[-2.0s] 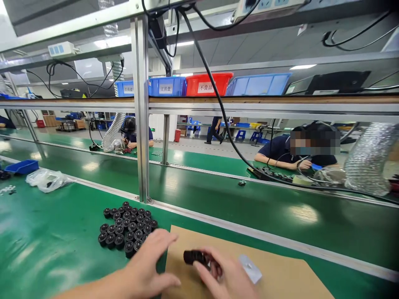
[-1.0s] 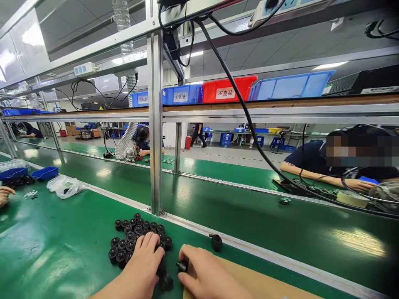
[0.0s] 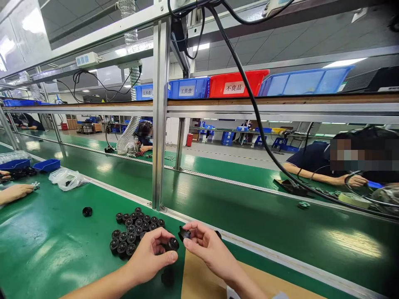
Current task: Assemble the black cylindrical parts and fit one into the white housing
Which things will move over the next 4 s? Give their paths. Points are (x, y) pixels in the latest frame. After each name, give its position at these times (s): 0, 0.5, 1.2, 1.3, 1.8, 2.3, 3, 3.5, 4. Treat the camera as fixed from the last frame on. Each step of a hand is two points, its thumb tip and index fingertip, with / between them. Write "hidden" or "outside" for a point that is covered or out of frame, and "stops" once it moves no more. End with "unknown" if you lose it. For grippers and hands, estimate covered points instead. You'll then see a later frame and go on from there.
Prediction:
black flanged cap: (185, 234) (181, 241) (180, 243) (181, 243) (180, 246) (182, 247) (179, 239) (188, 234) (198, 229)
black cylindrical socket: (173, 244) (170, 243) (169, 243) (170, 244) (170, 246) (172, 246) (169, 240) (183, 235) (198, 229)
black flanged cap: (168, 277) (168, 277) (168, 277) (168, 277) (168, 277) (168, 277) (168, 277) (168, 277) (183, 249)
left hand: (180, 256)/(175, 244) (178, 254)/(178, 236) (175, 252)/(176, 234) (175, 253)/(176, 234) (175, 255)/(176, 237) (175, 257)/(175, 231) (170, 253)/(169, 220) (163, 251)/(174, 223) (167, 263)/(176, 239)
right hand: (183, 237)/(183, 230) (180, 248)/(182, 240) (180, 248)/(179, 243) (182, 249)/(178, 242) (185, 255)/(179, 247) (185, 248)/(179, 244) (181, 237)/(181, 234) (196, 244)/(186, 238) (186, 258)/(181, 243)

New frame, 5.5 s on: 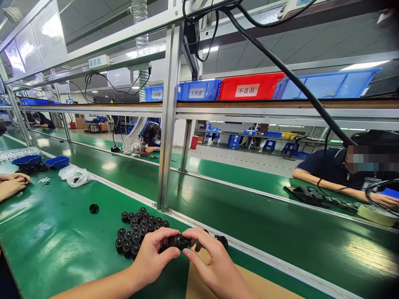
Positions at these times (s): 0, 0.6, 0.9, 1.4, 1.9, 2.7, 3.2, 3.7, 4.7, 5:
black flanged cap: (185, 243) (186, 246) (187, 247) (189, 247) (187, 245) (191, 238) hidden hidden (193, 234) (193, 234)
black cylindrical socket: (173, 242) (175, 244) (176, 246) (178, 246) (176, 243) (183, 238) hidden hidden (193, 235) (193, 235)
black flanged cap: (94, 208) (94, 208) (94, 208) (94, 208) (94, 208) (94, 208) hidden hidden (195, 226) (193, 230)
black flanged cap: hidden hidden hidden (75, 199) (75, 199) (75, 199) (99, 191) (110, 188) (126, 207) (126, 207)
left hand: (179, 251)/(180, 235) (179, 254)/(181, 234) (180, 257)/(182, 233) (179, 256)/(180, 228) (178, 253)/(177, 227) (168, 232)/(170, 214) (99, 202)/(90, 195) (118, 192)/(116, 187) (168, 268)/(168, 246) (164, 259)/(166, 250)
right hand: (187, 248)/(182, 240) (189, 251)/(181, 242) (190, 256)/(182, 245) (190, 253)/(184, 242) (196, 255)/(185, 238) (189, 240)/(189, 237) unknown

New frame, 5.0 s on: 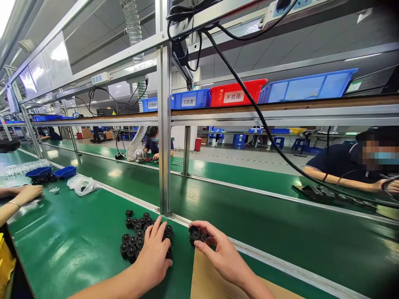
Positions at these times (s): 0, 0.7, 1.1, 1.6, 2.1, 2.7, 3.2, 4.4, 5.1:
black flanged cap: (195, 233) (190, 238) (187, 241) (185, 241) (187, 242) (188, 246) (186, 244) stops
black cylindrical socket: (168, 252) (174, 242) (175, 238) (175, 239) (176, 242) (177, 246) (176, 243) stops
left hand: (168, 264)/(170, 254) (182, 252)/(178, 232) (181, 245)/(182, 228) (180, 245)/(182, 230) (181, 249)/(182, 235) (183, 255)/(183, 239) (181, 251)/(181, 236) (181, 251)/(181, 241) (181, 252)/(181, 242)
right hand: (195, 239)/(191, 226) (191, 246)/(187, 234) (188, 247)/(183, 236) (188, 248)/(183, 237) (187, 246)/(183, 241) (186, 248)/(189, 251) (190, 247)/(180, 239) (182, 247)/(180, 242) (182, 249)/(191, 263)

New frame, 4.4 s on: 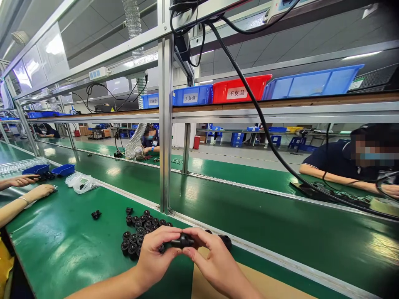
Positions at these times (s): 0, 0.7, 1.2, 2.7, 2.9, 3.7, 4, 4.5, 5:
black cylindrical socket: (175, 241) (175, 242) (181, 245) (186, 251) stops
black flanged cap: (129, 211) (129, 211) (129, 211) (127, 214) (135, 215) (189, 228) (193, 231) (196, 229) (194, 232)
left hand: (182, 248)/(183, 238) (182, 249)/(184, 239) (180, 250)/(185, 243) (136, 207)/(133, 204) (134, 210)/(132, 208) (172, 240)/(168, 217) (173, 243)/(176, 229) (170, 245)/(178, 228) (175, 234)/(176, 225)
right hand: (184, 244)/(182, 240) (184, 246)/(193, 260) (184, 232)/(185, 251) (187, 253)/(181, 240) unknown

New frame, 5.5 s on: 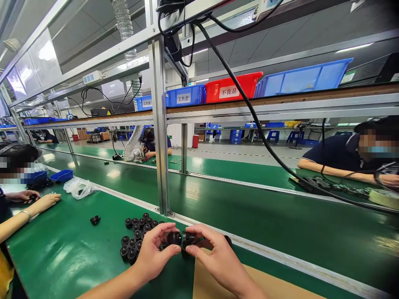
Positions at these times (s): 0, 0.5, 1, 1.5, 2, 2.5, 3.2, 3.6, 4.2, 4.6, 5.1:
black flanged cap: (190, 239) (185, 241) (187, 243) (184, 244) (188, 251) (187, 240) (179, 268) (184, 270) (183, 266) (180, 260) (182, 261)
black cylindrical socket: (175, 239) (175, 241) (176, 243) (175, 244) (178, 249) (177, 239) (178, 272) (184, 274) (183, 271) (181, 264) (182, 265)
black flanged cap: (95, 220) (95, 220) (95, 220) (95, 220) (95, 220) (95, 220) (95, 220) (119, 222) (162, 226) (164, 228) (181, 247)
left hand: (180, 249)/(176, 227) (180, 250)/(180, 234) (179, 252)/(180, 234) (180, 253)/(178, 232) (184, 259)/(180, 234) (175, 246)/(175, 226) (147, 214)/(151, 203) unknown
right hand: (189, 245)/(184, 232) (188, 249)/(179, 237) (186, 252)/(183, 238) (192, 249)/(182, 245) (190, 243)/(195, 260) (189, 247)/(183, 235) (183, 259)/(187, 267) (185, 257)/(185, 264) (188, 276)/(186, 264) (188, 273)/(179, 259) (181, 246)/(174, 238)

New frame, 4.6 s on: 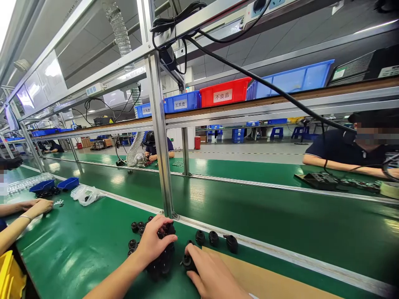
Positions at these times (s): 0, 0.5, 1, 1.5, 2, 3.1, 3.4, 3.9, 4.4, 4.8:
black flanged cap: (169, 229) (186, 246) (195, 231) (192, 236) (193, 236) (191, 245) (192, 245) (192, 245) (191, 246) (195, 254)
black cylindrical socket: hidden hidden (171, 249) (179, 244) (180, 237) (180, 244) (181, 245) (181, 244) (181, 245) (185, 252)
left hand: (175, 237)/(174, 224) (192, 276)/(183, 236) (175, 262)/(173, 244) (181, 255)/(175, 242) (184, 247)/(183, 232) (185, 253)/(184, 235) (187, 255)/(187, 237) (185, 253)/(183, 235) (184, 253)/(182, 235) (190, 262)/(191, 245)
right hand: (195, 275)/(186, 261) (186, 246)/(180, 239) (194, 235)/(190, 224) (191, 243)/(187, 230) (194, 242)/(188, 227) (195, 251)/(182, 241) (191, 249)/(189, 244) (195, 249)/(187, 243) (194, 249)/(186, 244) (191, 239)/(203, 263)

